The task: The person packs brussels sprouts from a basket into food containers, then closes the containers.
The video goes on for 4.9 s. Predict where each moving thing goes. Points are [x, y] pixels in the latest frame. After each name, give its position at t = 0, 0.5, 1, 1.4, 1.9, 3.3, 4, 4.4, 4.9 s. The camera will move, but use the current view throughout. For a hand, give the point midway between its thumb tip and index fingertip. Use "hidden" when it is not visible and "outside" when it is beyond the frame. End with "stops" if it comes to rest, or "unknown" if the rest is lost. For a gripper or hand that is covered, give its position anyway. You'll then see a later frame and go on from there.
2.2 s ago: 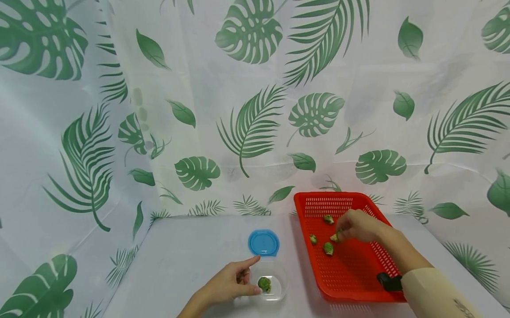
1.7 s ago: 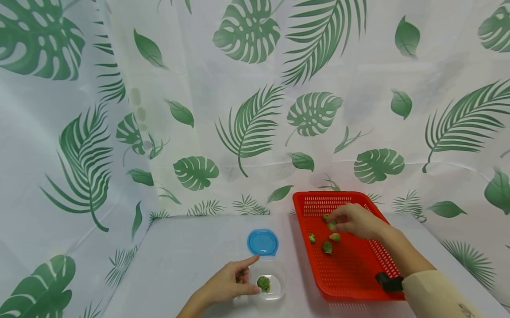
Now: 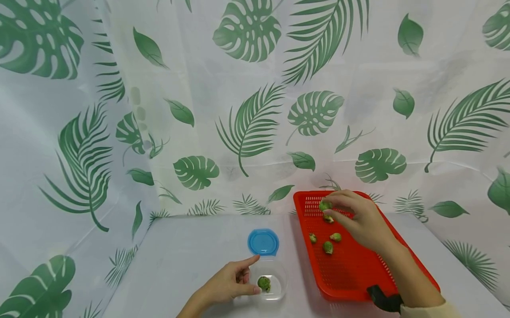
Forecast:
large green brussels sprout: [324, 207] [327, 209] [325, 215] [322, 219] [313, 225] [284, 247] [273, 258] [271, 265] [270, 268]
right hand: [332, 208] [333, 211] [332, 217] [329, 222] [320, 228] [289, 250] [278, 262] [276, 269] [275, 273]

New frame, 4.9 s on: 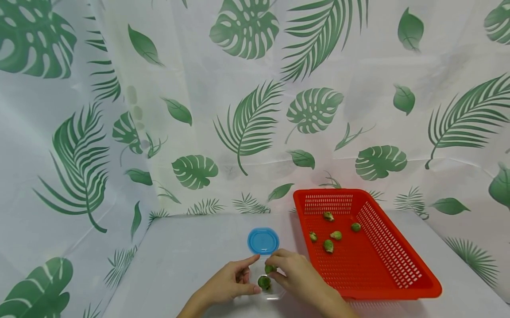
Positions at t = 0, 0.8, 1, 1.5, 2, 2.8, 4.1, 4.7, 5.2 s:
large green brussels sprout: [270, 268] [270, 271] [270, 272] [270, 276] hidden hidden [274, 279] stops
right hand: [275, 273] [275, 275] [275, 275] [276, 276] [277, 276] [278, 279] [279, 264] [287, 253] [299, 233]

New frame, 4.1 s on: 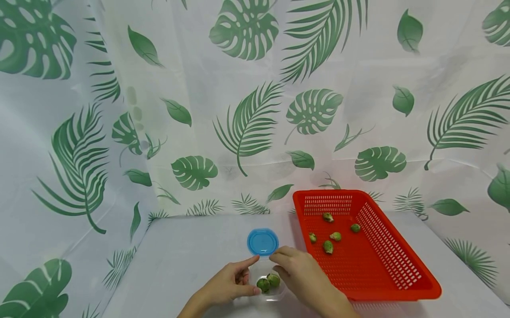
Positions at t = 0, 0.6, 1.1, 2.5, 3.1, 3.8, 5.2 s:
right hand: [279, 265] [286, 254] [299, 234] [317, 210] [320, 212] [320, 217] [321, 228]

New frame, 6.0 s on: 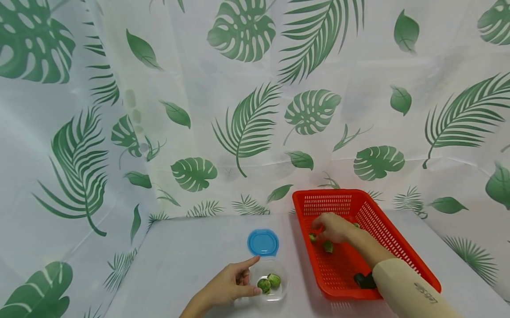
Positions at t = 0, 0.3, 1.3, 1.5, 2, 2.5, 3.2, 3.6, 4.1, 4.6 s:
small green brussels sprout: [312, 238] [312, 238] [314, 240] [314, 239] [314, 240] [314, 239] [315, 236] [316, 229] [314, 224] [311, 216]
right hand: [320, 234] [320, 236] [323, 242] [322, 241] [322, 242] [321, 242] [320, 241] [320, 235] [319, 228] [317, 217]

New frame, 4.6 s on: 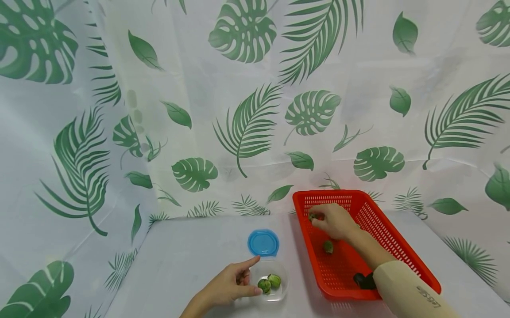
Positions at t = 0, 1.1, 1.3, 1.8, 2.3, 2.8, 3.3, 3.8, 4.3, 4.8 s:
small green brussels sprout: [311, 216] [303, 209] [301, 207] [299, 209] [301, 204] [298, 202] [293, 209] [287, 215] [284, 223] [282, 232]
right hand: [317, 217] [310, 210] [308, 208] [306, 209] [308, 204] [307, 204] [302, 210] [296, 217] [293, 224] [290, 235]

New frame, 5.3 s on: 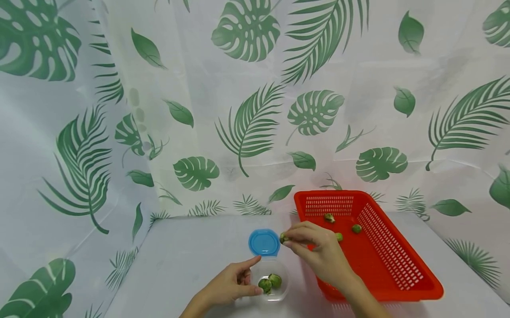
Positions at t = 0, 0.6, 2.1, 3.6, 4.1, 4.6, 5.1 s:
small green brussels sprout: [283, 238] [280, 250] [274, 270] [275, 287] stops
right hand: [292, 240] [288, 250] [280, 271] [280, 287] stops

